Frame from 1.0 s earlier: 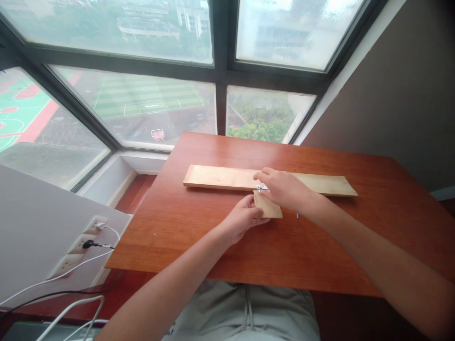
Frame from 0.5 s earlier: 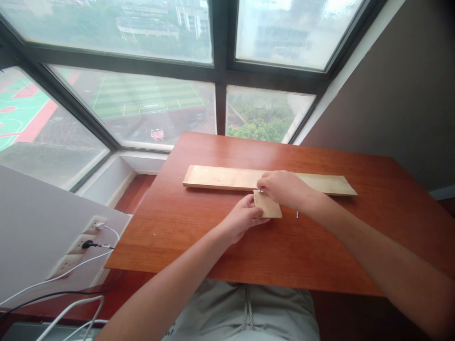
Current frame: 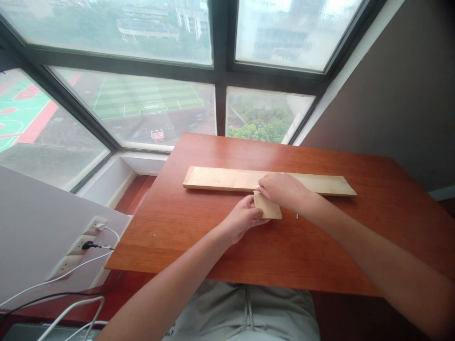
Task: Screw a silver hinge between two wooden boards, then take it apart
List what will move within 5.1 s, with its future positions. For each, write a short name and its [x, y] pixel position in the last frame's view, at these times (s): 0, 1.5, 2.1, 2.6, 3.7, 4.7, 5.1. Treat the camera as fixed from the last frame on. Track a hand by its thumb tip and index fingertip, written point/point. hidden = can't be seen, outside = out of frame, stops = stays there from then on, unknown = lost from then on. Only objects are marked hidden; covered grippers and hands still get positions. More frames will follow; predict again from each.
small square wooden board: [268, 207] [267, 205] [265, 206] [255, 209] stops
yellow and black screwdriver: hidden hidden [297, 202] [298, 201] [295, 195] [346, 227] hidden
silver screw: hidden [260, 188] [259, 188] [261, 185] [260, 184] [298, 200] [298, 210]
left hand: [267, 214]/[267, 201] [266, 213]/[267, 200] [267, 211]/[267, 201] [243, 192]/[245, 194] [254, 187]/[256, 189] stops
right hand: [259, 187]/[267, 193] [265, 186]/[259, 190] [264, 184]/[257, 188] [264, 183]/[256, 188] [260, 184]/[261, 188] [303, 201]/[299, 203] [307, 212]/[302, 214]

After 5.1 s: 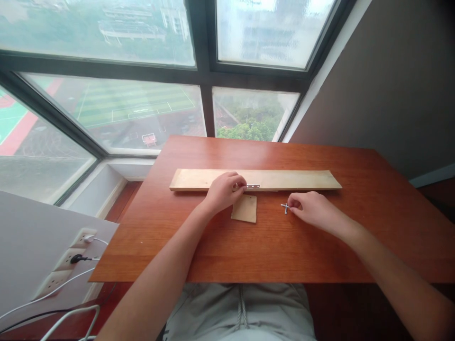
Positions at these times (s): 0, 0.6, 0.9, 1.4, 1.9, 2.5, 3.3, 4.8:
yellow and black screwdriver: hidden hidden hidden [347, 219] [312, 188] [292, 171] [272, 160] [255, 158]
left hand: [243, 188]/[244, 189] [244, 188]/[245, 190] [243, 188]/[245, 190] [241, 190]/[246, 193] [243, 187]/[244, 178] [241, 184]/[237, 175] [238, 194]/[237, 174] [246, 192]/[242, 173]
right hand: [296, 208]/[291, 210] [294, 207]/[291, 210] [297, 203]/[293, 206] [303, 189]/[300, 192] [290, 153]/[288, 154] [291, 123]/[286, 121] [278, 113]/[271, 107] [246, 128]/[237, 125]

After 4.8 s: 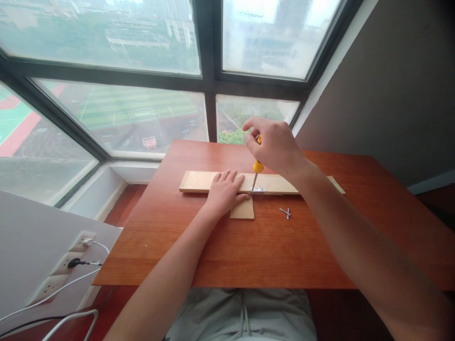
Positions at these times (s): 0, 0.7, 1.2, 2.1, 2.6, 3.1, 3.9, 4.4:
right hand: [251, 135]/[241, 132] [266, 148]/[255, 136] [268, 142]/[262, 135] [267, 142]/[263, 142] [268, 142]/[259, 138] [264, 145]/[254, 138] [262, 137]/[262, 140] [263, 139]/[256, 133]

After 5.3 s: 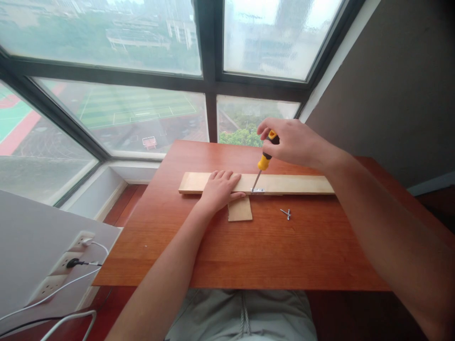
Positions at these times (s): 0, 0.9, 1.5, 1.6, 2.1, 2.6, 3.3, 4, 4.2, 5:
yellow and black screwdriver: [264, 161] [266, 161] [262, 161] [262, 160] [262, 159] [277, 158] [284, 162] [291, 164] [290, 164] [279, 163]
right hand: [266, 144]/[258, 138] [266, 142]/[264, 137] [268, 144]/[257, 143] [265, 145]/[257, 143] [269, 144]/[257, 138] [291, 143]/[279, 137] [302, 148]/[290, 144] [312, 152]/[302, 149] [310, 151]/[299, 147] [295, 129]/[284, 132]

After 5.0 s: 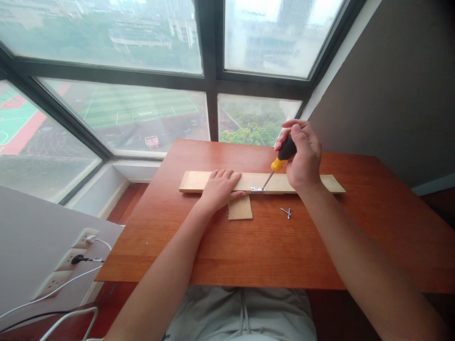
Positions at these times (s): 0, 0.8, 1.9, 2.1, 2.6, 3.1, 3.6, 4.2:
right hand: [296, 127]/[284, 130] [303, 124]/[280, 133] [288, 136]/[292, 135] [301, 134]/[288, 133] [295, 135]/[286, 133] [290, 139]/[288, 131] [295, 138]/[292, 132] [279, 144]/[286, 136]

